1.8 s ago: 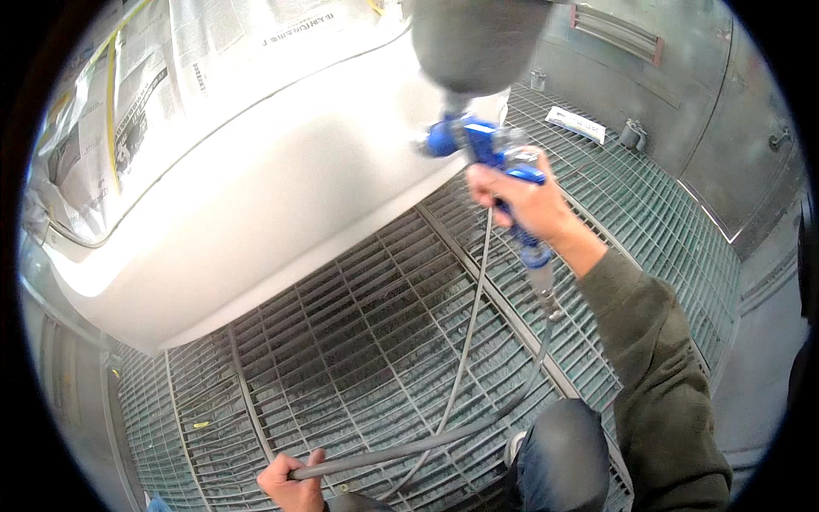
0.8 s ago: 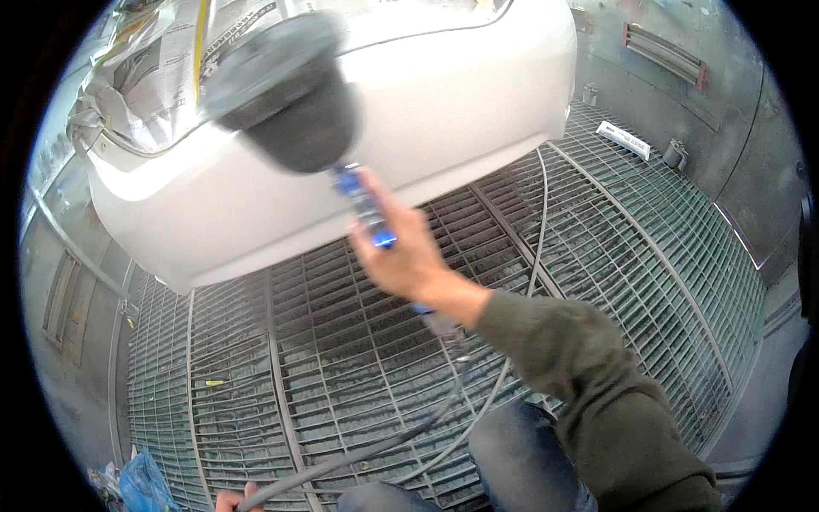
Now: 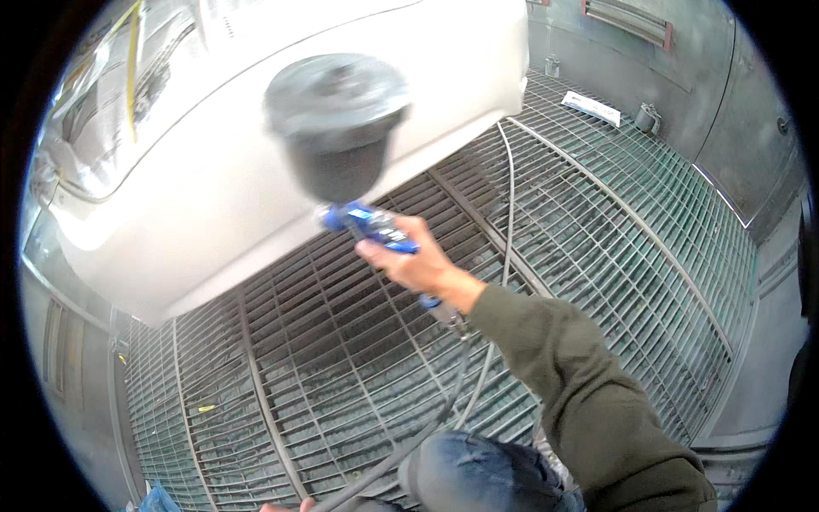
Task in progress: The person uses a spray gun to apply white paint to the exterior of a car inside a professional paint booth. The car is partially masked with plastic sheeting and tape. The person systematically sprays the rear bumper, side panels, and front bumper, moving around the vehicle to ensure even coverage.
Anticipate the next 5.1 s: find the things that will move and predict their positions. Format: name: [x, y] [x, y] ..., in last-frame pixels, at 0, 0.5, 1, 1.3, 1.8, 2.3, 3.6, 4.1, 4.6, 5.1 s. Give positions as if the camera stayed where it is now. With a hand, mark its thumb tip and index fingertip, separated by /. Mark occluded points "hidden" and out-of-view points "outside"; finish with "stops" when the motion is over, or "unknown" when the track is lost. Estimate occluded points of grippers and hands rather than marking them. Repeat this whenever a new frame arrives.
blue spray gun with grey paint cup: [356, 215] [571, 125] [422, 215] [259, 297] [216, 344] [358, 289] [537, 226] [516, 234] [269, 253] [68, 378]
grey air hose: [407, 448] [494, 355] [389, 445] [302, 504] [306, 500] [387, 433] [411, 455] [413, 450] outside hidden
left hand: outside [453, 436]/[436, 429] [330, 505]/[318, 508] outside outside [368, 486]/[363, 466] [275, 440]/[262, 444] [294, 482]/[292, 497] outside unknown
right hand: [362, 246]/[356, 224] [555, 140]/[556, 146] [413, 243]/[415, 243] [261, 322]/[263, 313] [242, 353]/[212, 329] [385, 310]/[352, 273] [540, 234]/[524, 227] [511, 249]/[502, 234] [273, 296]/[271, 274] [70, 407]/[85, 395]

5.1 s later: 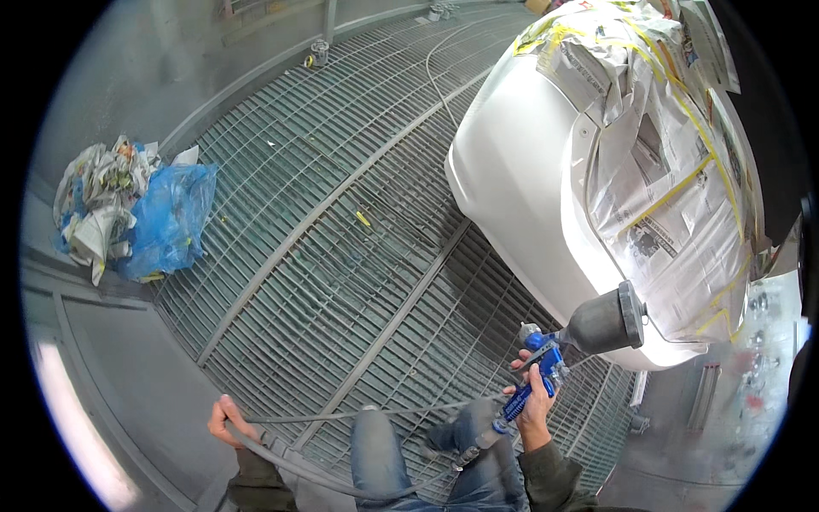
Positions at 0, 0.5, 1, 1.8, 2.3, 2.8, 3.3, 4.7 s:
blue spray gun with grey paint cup: [548, 351] [484, 321] [455, 282] [417, 224] [418, 162] [450, 261] [426, 178] [467, 163]
grey air hose: [346, 489] [232, 327] [298, 163] [327, 161] [331, 146] [336, 176] [333, 152] [325, 159]
left hand: [221, 396]/[231, 420] [198, 176]/[188, 195] [322, 106]/[305, 107] [336, 121]/[322, 118] [333, 115]/[319, 114] [347, 139]/[334, 131] [340, 115]/[326, 115] [357, 100]/[342, 102]
right hand: [537, 364]/[532, 351] [470, 325]/[470, 317] [438, 271]/[447, 275] [408, 217]/[409, 215] [407, 160]/[409, 162] [437, 253]/[436, 254] [409, 176]/[413, 175] [444, 163]/[449, 163]

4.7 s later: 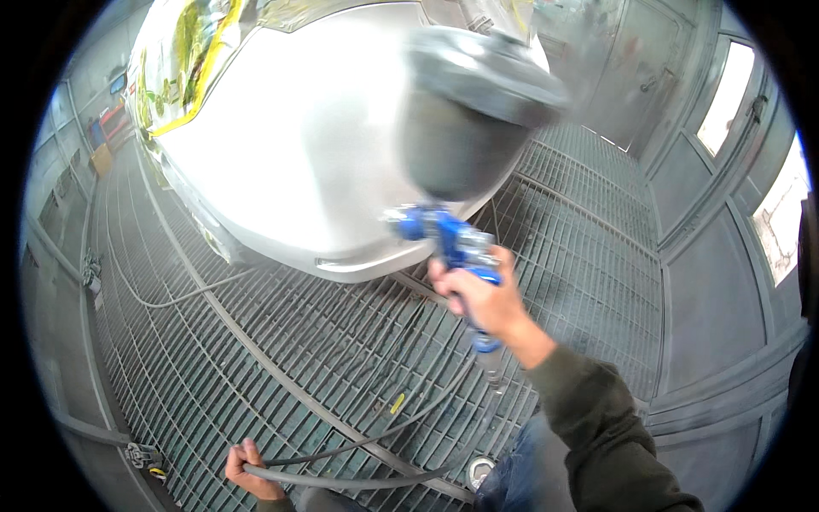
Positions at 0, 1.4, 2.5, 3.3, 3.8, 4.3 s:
blue spray gun with grey paint cup: [448, 230] [537, 82] [597, 82] [600, 94] [729, 390] hidden
grey air hose: [371, 484] outside outside outside hidden outside
left hand: [242, 439]/[250, 466] outside outside outside outside unknown
right hand: [442, 275]/[436, 266] [542, 107]/[527, 99] [624, 115]/[590, 100] [609, 111]/[587, 108] [723, 432]/[718, 401] unknown

